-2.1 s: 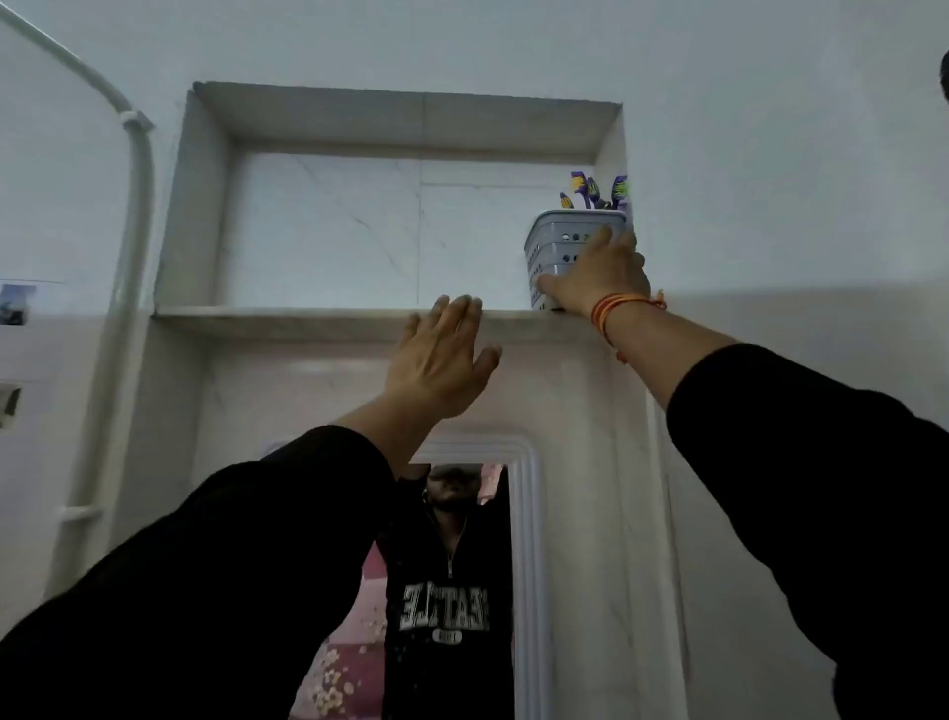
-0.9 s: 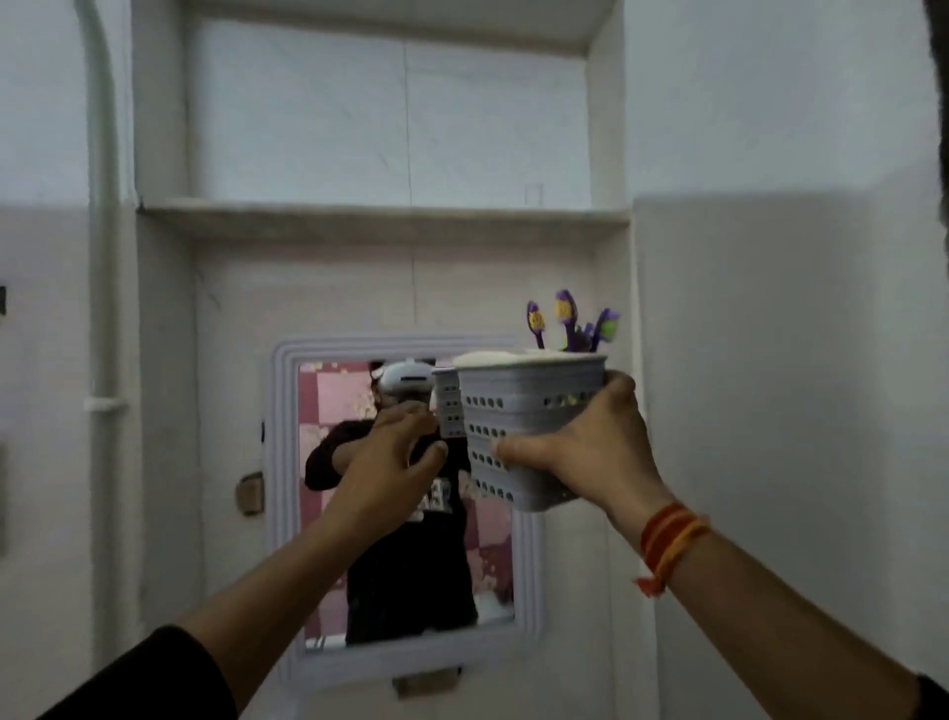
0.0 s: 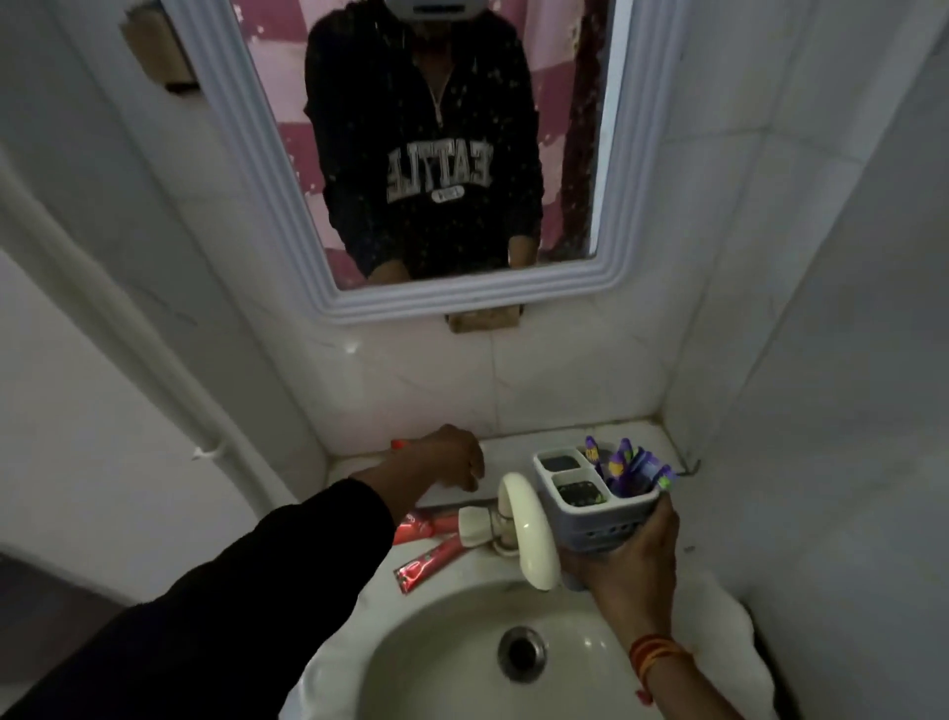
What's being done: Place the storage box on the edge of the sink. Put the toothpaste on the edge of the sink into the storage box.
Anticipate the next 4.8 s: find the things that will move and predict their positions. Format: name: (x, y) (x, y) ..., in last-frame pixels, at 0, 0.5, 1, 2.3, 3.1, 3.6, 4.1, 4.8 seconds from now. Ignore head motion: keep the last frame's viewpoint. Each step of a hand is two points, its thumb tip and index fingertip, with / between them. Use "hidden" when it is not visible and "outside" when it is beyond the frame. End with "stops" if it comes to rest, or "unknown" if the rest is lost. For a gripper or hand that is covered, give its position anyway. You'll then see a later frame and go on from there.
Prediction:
gray storage box with toothbrushes: (596, 508) (594, 513) (590, 527) (596, 526) (600, 523) (596, 527) (595, 525) (589, 517)
small red toothpaste tube: (411, 516) (411, 516) (416, 516) (634, 486) (634, 478) hidden hidden hidden
red and purple toothpaste tube with white cap: (446, 460) (446, 460) (446, 460) (446, 460) (558, 416) (605, 470) (609, 479) (604, 480)
wide red toothpaste tube: hidden hidden hidden hidden (532, 488) (532, 488) (532, 488) (442, 475)
left hand: (478, 485)/(478, 474) (410, 510)/(427, 498) (416, 507)/(423, 507) (523, 432)/(524, 424) (572, 432)/(574, 399) (598, 482)/(604, 444) (582, 419)/(570, 423) (445, 482)/(441, 456)
right hand: (546, 558)/(649, 482) (548, 579)/(623, 521) (543, 587)/(597, 524) (569, 590)/(619, 512) (575, 583)/(619, 505) (575, 579)/(624, 507) (576, 581)/(615, 510) (566, 589)/(609, 509)

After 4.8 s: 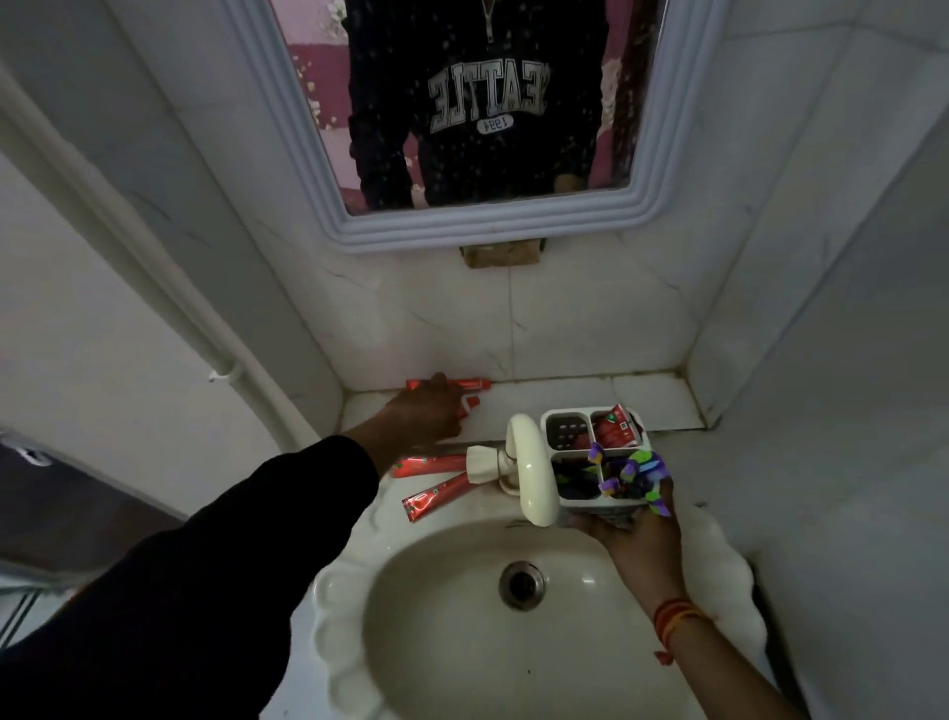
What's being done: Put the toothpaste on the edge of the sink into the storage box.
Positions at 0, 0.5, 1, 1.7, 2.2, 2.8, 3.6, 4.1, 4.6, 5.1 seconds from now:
wide red toothpaste tube: (448, 410) (535, 413) (603, 459) (628, 535) (577, 502) hidden hidden hidden hidden hidden
small red toothpaste tube: (436, 496) (436, 496) (436, 496) (436, 496) (436, 496) (417, 479) (584, 459) (577, 478) stops
small red toothpaste tube: (429, 465) (429, 465) (429, 465) (429, 465) (429, 465) (429, 465) (429, 465) (451, 461) (444, 462) (559, 405)
left hand: (455, 421)/(454, 396) (538, 407)/(564, 368) (569, 453)/(558, 433) (611, 469)/(603, 451) (447, 466)/(436, 470) (422, 487)/(411, 479) (598, 431)/(592, 422) (444, 444)/(449, 449) (444, 474)/(434, 461) (574, 381)/(560, 374)

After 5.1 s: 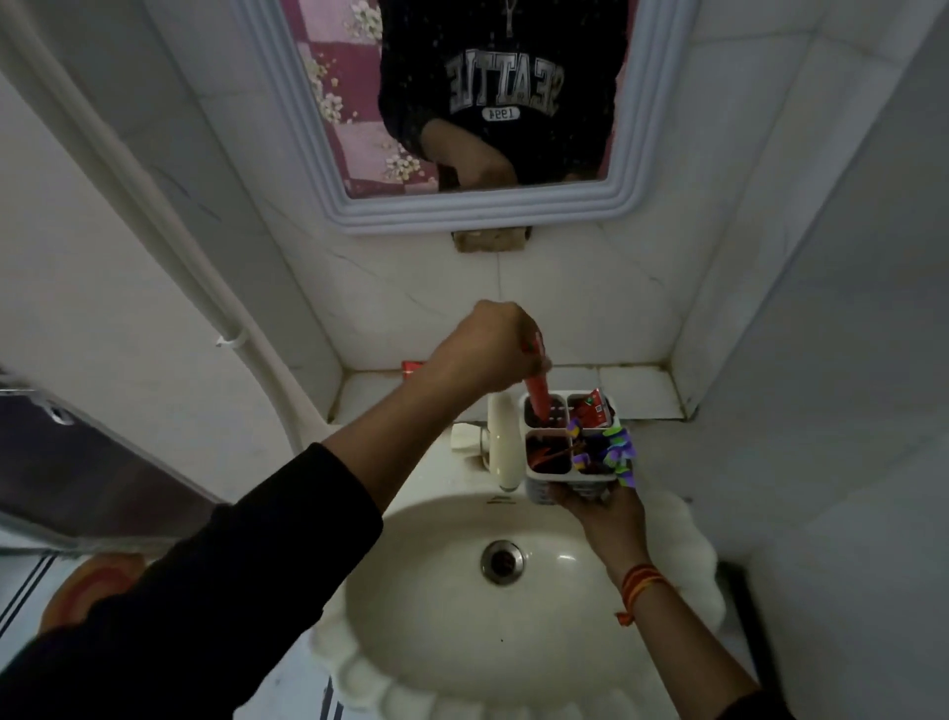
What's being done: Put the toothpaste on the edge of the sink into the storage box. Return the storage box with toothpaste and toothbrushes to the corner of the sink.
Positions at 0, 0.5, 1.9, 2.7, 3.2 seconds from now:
gray storage box with toothbrushes: (572, 445) (572, 444) (571, 448) (621, 386) (636, 369)
red and purple toothpaste tube with white cap: (590, 410) (592, 411) (590, 410) (643, 338) (657, 324)
small red toothpaste tube: (549, 454) (549, 456) (548, 456) (603, 380) (620, 359)
small red toothpaste tube: (537, 383) (547, 417) hidden hidden hidden
slim red toothpaste tube: (415, 368) (452, 365) (547, 403) (598, 336) (619, 318)
left hand: (547, 358)/(536, 352) (478, 370)/(478, 360) (545, 401)/(534, 394) (618, 288)/(586, 338) (621, 283)/(596, 320)
right hand: (548, 495)/(585, 449) (549, 492)/(585, 446) (557, 495)/(588, 446) (628, 422)/(653, 378) (647, 404)/(675, 369)

